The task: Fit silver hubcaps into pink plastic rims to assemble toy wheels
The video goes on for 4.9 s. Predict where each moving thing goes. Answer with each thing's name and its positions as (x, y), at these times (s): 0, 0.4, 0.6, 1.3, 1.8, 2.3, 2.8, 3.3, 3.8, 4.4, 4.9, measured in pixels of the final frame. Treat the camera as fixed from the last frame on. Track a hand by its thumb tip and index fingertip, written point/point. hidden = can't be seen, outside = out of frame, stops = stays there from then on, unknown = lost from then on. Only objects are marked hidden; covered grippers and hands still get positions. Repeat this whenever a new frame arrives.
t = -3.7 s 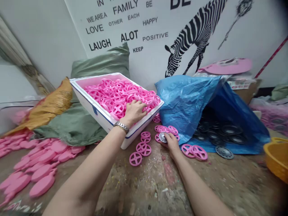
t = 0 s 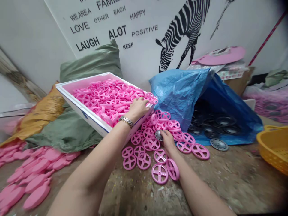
silver hubcap: hidden (161, 135) (161, 134) (162, 133) (163, 133) (166, 131) (164, 131) (187, 151) (213, 176) stops
handful of pink rims: (148, 101) (134, 99) (132, 108) (143, 102) (156, 116) hidden hidden hidden hidden hidden hidden
left hand: (150, 108)/(150, 104) (142, 101)/(137, 96) (134, 103)/(127, 102) (143, 105)/(141, 104) (157, 114)/(156, 113) (158, 132)/(158, 131) (187, 190)/(177, 165) (166, 171)/(170, 163) (189, 187)/(177, 166) (191, 187)/(178, 169) (192, 187)/(179, 167)

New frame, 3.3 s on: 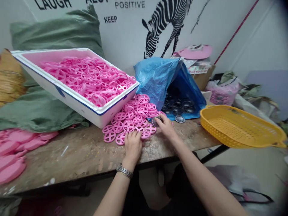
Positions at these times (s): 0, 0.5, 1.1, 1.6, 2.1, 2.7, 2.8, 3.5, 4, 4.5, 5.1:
silver hubcap: (156, 122) (169, 136) (169, 137) (170, 136) (172, 145) (176, 145) (178, 145) (176, 151) (175, 156) (181, 159) hidden
pink plastic rim: (145, 134) (145, 134) (145, 134) (149, 136) (159, 146) (162, 148) (164, 148) (171, 155) (173, 152) (180, 154) (184, 155)
left hand: (140, 138)/(143, 133) (154, 145)/(148, 134) (155, 144)/(148, 136) (156, 144)/(149, 134) (167, 155)/(160, 140) (164, 150)/(164, 149) (162, 151)/(165, 150) (176, 164)/(173, 153) (174, 158)/(174, 157) (180, 159)/(180, 162) (187, 163)/(189, 163)
right hand: (155, 118)/(155, 121) (170, 133)/(169, 136) (169, 136)/(168, 138) (170, 135)/(168, 134) (172, 142)/(169, 141) (177, 141)/(175, 141) (179, 142)/(178, 142) (176, 147)/(176, 145) (174, 156)/(173, 154) (178, 159)/(178, 158) (187, 160)/(187, 157)

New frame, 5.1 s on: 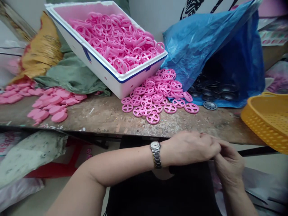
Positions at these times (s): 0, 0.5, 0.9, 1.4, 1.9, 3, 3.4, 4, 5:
silver hubcap: hidden hidden hidden (208, 141) outside hidden hidden hidden hidden
pink plastic rim: (205, 140) (210, 142) (214, 143) (206, 138) outside (284, 119) stops
pink plastic rim: (192, 108) (192, 108) (192, 108) (192, 108) (192, 108) (188, 111) (180, 117) (182, 115) (194, 124)
silver hubcap: (210, 106) (210, 106) (210, 106) (210, 106) (210, 106) (210, 106) (210, 106) (213, 101) (193, 125)
left hand: (208, 147)/(209, 147) (213, 151)/(213, 152) (206, 142)/(208, 142) (201, 143)/(203, 144) (184, 123)/(188, 117) (179, 113)/(175, 111) (183, 116)/(176, 110) (182, 116)/(177, 114) (181, 126)/(188, 122)
right hand: (207, 144)/(207, 142) (205, 147)/(208, 142) (209, 144)/(210, 141) (208, 142)/(206, 136) outside (185, 113)/(181, 111) (192, 113)/(190, 107) (212, 101)/(211, 103) (199, 121)/(197, 124)

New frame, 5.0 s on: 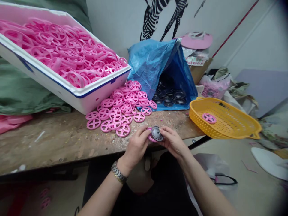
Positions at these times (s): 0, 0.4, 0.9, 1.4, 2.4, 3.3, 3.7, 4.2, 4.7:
pink plastic rim: (153, 135) (156, 137) (159, 138) (161, 137) (207, 114) stops
silver hubcap: (157, 134) (157, 136) (159, 142) (161, 141) hidden hidden hidden hidden hidden
pink plastic rim: (139, 117) (139, 117) (139, 117) (139, 117) (140, 117) (146, 125) (152, 129) (153, 131) (159, 135)
silver hubcap: hidden hidden hidden hidden hidden (169, 104) (160, 125) (155, 130) (159, 139)
left hand: (147, 137)/(152, 131) (157, 139)/(155, 134) (158, 142)/(159, 141) (161, 142)/(161, 138) (143, 125)/(141, 122) (149, 129)/(146, 121) (153, 133)/(151, 120) (155, 137)/(152, 125) (158, 139)/(160, 139)
right hand: (159, 129)/(160, 132) (160, 131)/(162, 131) (161, 140)/(159, 138) (162, 137)/(161, 137) (190, 116)/(186, 112) (170, 103)/(169, 105) (163, 121)/(165, 124) (158, 129)/(162, 127) (160, 137)/(159, 135)

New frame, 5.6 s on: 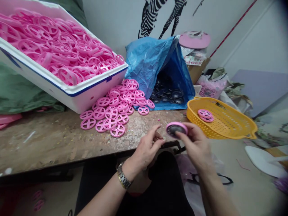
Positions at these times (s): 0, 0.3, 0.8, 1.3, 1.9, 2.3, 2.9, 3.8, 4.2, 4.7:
pink plastic rim: (176, 128) (215, 122) hidden hidden hidden hidden hidden hidden hidden hidden
silver hubcap: (176, 131) (188, 128) (208, 124) stops
pink plastic rim: (150, 104) (150, 104) (149, 104) (142, 118) (139, 127) (138, 127) (144, 133) (157, 138) (156, 139) (167, 138)
silver hubcap: hidden hidden hidden hidden hidden (166, 100) (146, 133) (157, 144) (155, 147) (168, 142)
left hand: (162, 140)/(162, 128) (142, 127)/(141, 124) (141, 127)/(139, 124) (137, 121)/(139, 123) (140, 125)/(139, 126) (140, 125)/(139, 125) (148, 132)/(147, 130) (155, 141)/(157, 144) (154, 138)/(154, 145) (164, 146)/(166, 133)
right hand: (179, 131)/(180, 125) (217, 113)/(227, 102) (149, 109)/(150, 104) (149, 121)/(144, 121) (168, 101)/(165, 96) (167, 101)/(165, 100) (155, 135)/(146, 131) (159, 139)/(159, 140) (156, 141)/(156, 142) (171, 141)/(171, 137)

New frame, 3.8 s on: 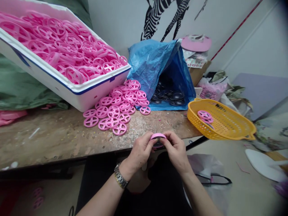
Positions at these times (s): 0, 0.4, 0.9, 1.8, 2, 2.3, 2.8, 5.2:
pink plastic rim: (158, 137) (156, 138) (168, 138) (217, 127) stops
silver hubcap: (158, 142) (156, 145) (168, 140) hidden hidden hidden hidden hidden
pink plastic rim: (145, 110) (145, 110) (145, 110) (144, 110) (143, 114) (141, 125) stops
handful of silver hubcaps: hidden hidden hidden hidden hidden (169, 96) (171, 95) (155, 101)
left hand: (157, 139)/(158, 142) (155, 136)/(155, 143) (165, 144)/(167, 132) (144, 126)/(140, 122) (142, 122)/(137, 120) (143, 122)/(143, 124) (143, 125)/(140, 127) (140, 123)/(138, 127)
right hand: (160, 138)/(160, 139) (158, 139)/(157, 140) (172, 139)/(172, 135) (146, 115)/(145, 113) (144, 115)/(144, 116) (143, 131)/(141, 131) (169, 97)/(173, 94) (149, 92)/(148, 91)

